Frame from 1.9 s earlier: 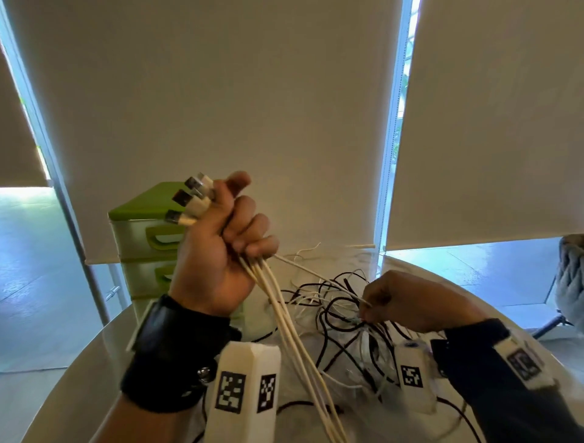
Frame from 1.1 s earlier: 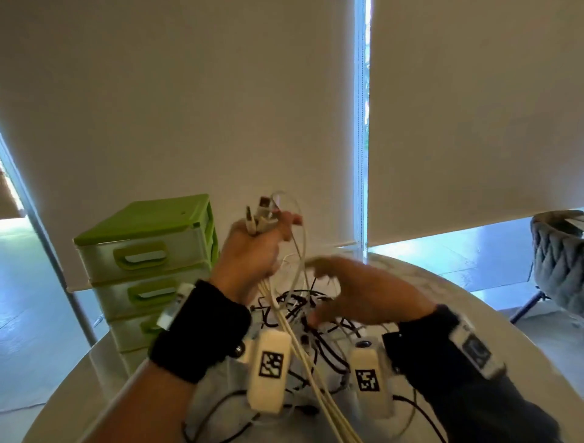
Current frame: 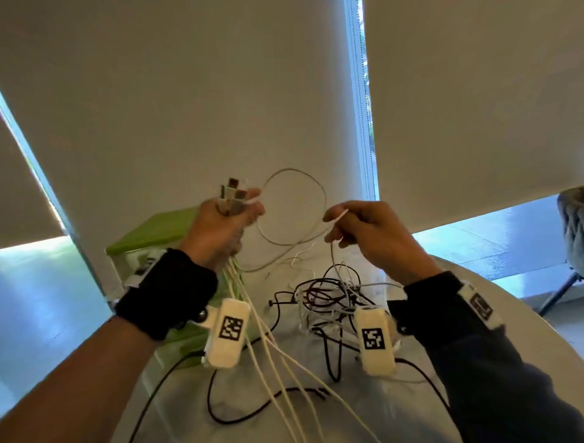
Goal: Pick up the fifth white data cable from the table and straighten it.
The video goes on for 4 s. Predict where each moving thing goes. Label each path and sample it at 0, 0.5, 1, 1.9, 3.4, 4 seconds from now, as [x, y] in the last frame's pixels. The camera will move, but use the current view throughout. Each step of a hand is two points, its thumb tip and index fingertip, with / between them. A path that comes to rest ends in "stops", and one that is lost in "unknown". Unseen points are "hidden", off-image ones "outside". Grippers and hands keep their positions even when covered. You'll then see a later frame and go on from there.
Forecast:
bundle of white data cables: [237, 281] [293, 279] [256, 275] [360, 317] outside outside
white data cable: [306, 239] [325, 228] [299, 221] [488, 319] hidden hidden
left hand: [260, 202]/[263, 194] [309, 193]/[316, 201] [282, 190]/[288, 195] [384, 234]/[426, 211] outside [570, 280]/[515, 318]
right hand: [336, 210]/[322, 220] [333, 212]/[338, 183] [325, 222]/[296, 247] outside [533, 299]/[511, 236] [531, 398]/[514, 383]

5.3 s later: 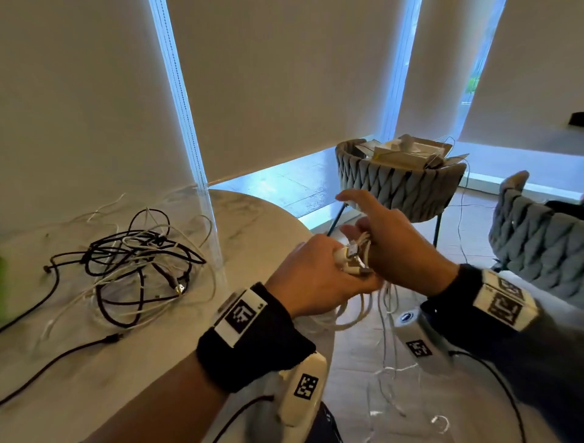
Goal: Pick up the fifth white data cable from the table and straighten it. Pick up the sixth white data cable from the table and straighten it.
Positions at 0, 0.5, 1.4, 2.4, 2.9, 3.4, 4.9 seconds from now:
bundle of white data cables: [356, 292] [288, 190] [306, 266] [279, 295] [176, 304] [81, 340] [93, 350]
white data cable: hidden hidden hidden hidden hidden [194, 290] [136, 312]
left hand: [384, 274]/[360, 282] [283, 170]/[276, 191] [282, 180]/[314, 197] [269, 224]/[281, 228] [173, 225]/[183, 224] [54, 255]/[82, 269] [102, 272]/[100, 257]
right hand: [338, 232]/[333, 197] [352, 304]/[369, 330] [306, 281]/[296, 271] [215, 223]/[213, 222] [81, 227]/[80, 233] [224, 292]/[195, 274] [143, 320]/[139, 313]

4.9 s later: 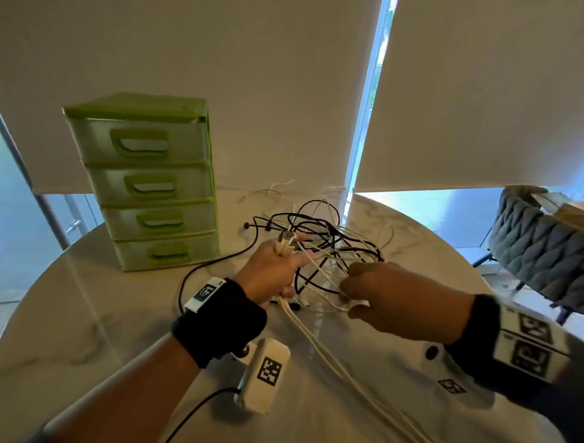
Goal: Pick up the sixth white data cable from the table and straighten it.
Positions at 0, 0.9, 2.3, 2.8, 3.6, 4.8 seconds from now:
bundle of white data cables: [290, 312] [292, 301] [270, 282] [290, 229] [309, 240] [258, 228]
white data cable: [333, 297] [348, 250] [286, 207] [306, 197] [336, 217] [323, 175]
tangle of black and white cables: [324, 245] [324, 245] [324, 245] [324, 245] [324, 245] [328, 213]
left hand: [314, 250]/[313, 236] [324, 238]/[318, 238] [288, 214]/[279, 226] [299, 164]/[307, 159] [303, 147]/[306, 191] [287, 154]/[300, 146]
right hand: [341, 308]/[334, 299] [341, 248]/[339, 254] [265, 176]/[255, 190] [285, 163]/[286, 183] [301, 155]/[275, 143] [333, 155]/[325, 155]

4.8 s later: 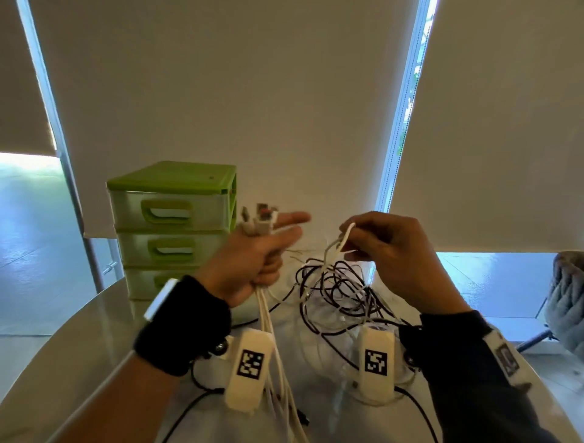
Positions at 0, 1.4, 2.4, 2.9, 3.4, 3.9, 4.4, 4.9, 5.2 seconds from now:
bundle of white data cables: [264, 306] [262, 305] [257, 314] [289, 325] [279, 315] [276, 308] [283, 323] [301, 328] [319, 345]
white data cable: [336, 251] [419, 111] [383, 306] [409, 332] [499, 391] outside [473, 364] [468, 381] [400, 376]
tangle of black and white cables: [339, 294] [352, 328] stops
left hand: [298, 232]/[313, 222] [289, 230]/[295, 245] [297, 256]/[305, 247] [320, 242]/[348, 244] [289, 214]/[316, 213] [278, 202]/[311, 199] [311, 240]/[330, 249] [327, 240]/[344, 245] [340, 240]/[363, 259]
right hand: [348, 231]/[339, 231] [370, 204]/[374, 178] [402, 220]/[418, 215] [380, 228]/[370, 238] [437, 270]/[435, 284] [320, 342]/[316, 355] [448, 260]/[441, 276] [413, 260]/[406, 260] [343, 266]/[337, 275]

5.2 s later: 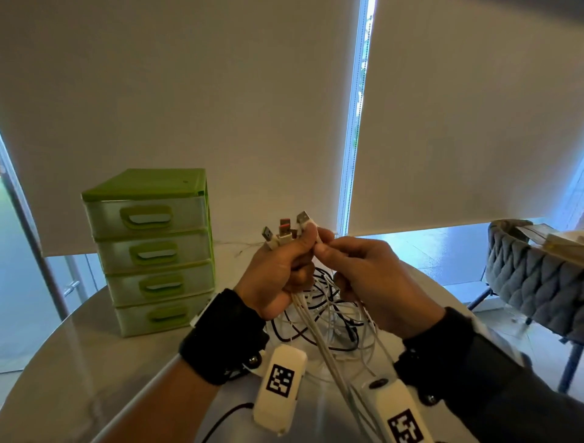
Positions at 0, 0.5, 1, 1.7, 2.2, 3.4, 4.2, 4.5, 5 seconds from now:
bundle of white data cables: [304, 312] [315, 305] [487, 385] [503, 381] [503, 396] [538, 372] [518, 421] [531, 439] [534, 399]
white data cable: [370, 324] [462, 340] [544, 407] hidden hidden hidden hidden hidden hidden
left hand: [312, 224]/[332, 238] [293, 209]/[299, 243] [469, 242]/[456, 289] [552, 321]/[479, 323] [503, 305]/[444, 306] [535, 350]/[484, 333] [511, 339]/[526, 336] unknown
right hand: [317, 245]/[312, 254] [503, 320]/[504, 335] [449, 348]/[423, 322] [572, 407]/outside outside outside [476, 309]/[451, 268] [462, 316]/[441, 318] outside

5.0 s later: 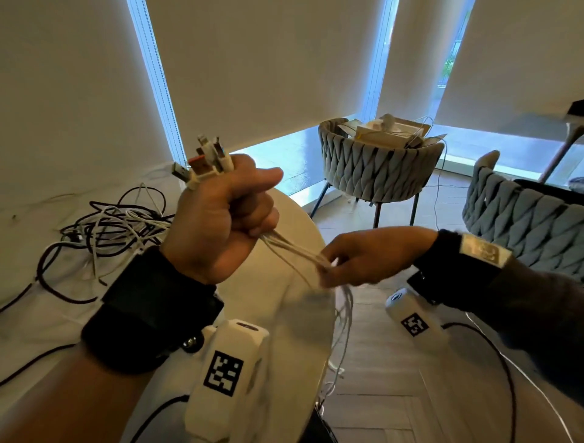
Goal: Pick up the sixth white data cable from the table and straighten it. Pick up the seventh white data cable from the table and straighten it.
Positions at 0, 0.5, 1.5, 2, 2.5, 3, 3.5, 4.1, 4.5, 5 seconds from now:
bundle of white data cables: [297, 250] [292, 210] [140, 282] [75, 274] [53, 255] [57, 264] [15, 286] [16, 338] [19, 336] [42, 284]
left hand: [276, 176]/[222, 198] [279, 166]/[235, 196] [144, 211]/[114, 217] [38, 181]/[62, 189] [55, 210]/[44, 177] [70, 225]/[35, 208] outside outside outside outside
right hand: [318, 281]/[322, 289] [293, 202]/[313, 212] [46, 164]/[37, 192] outside outside outside [13, 191]/[34, 192] [179, 291]/[177, 277] [181, 283]/[171, 282] [183, 286]/[182, 275]

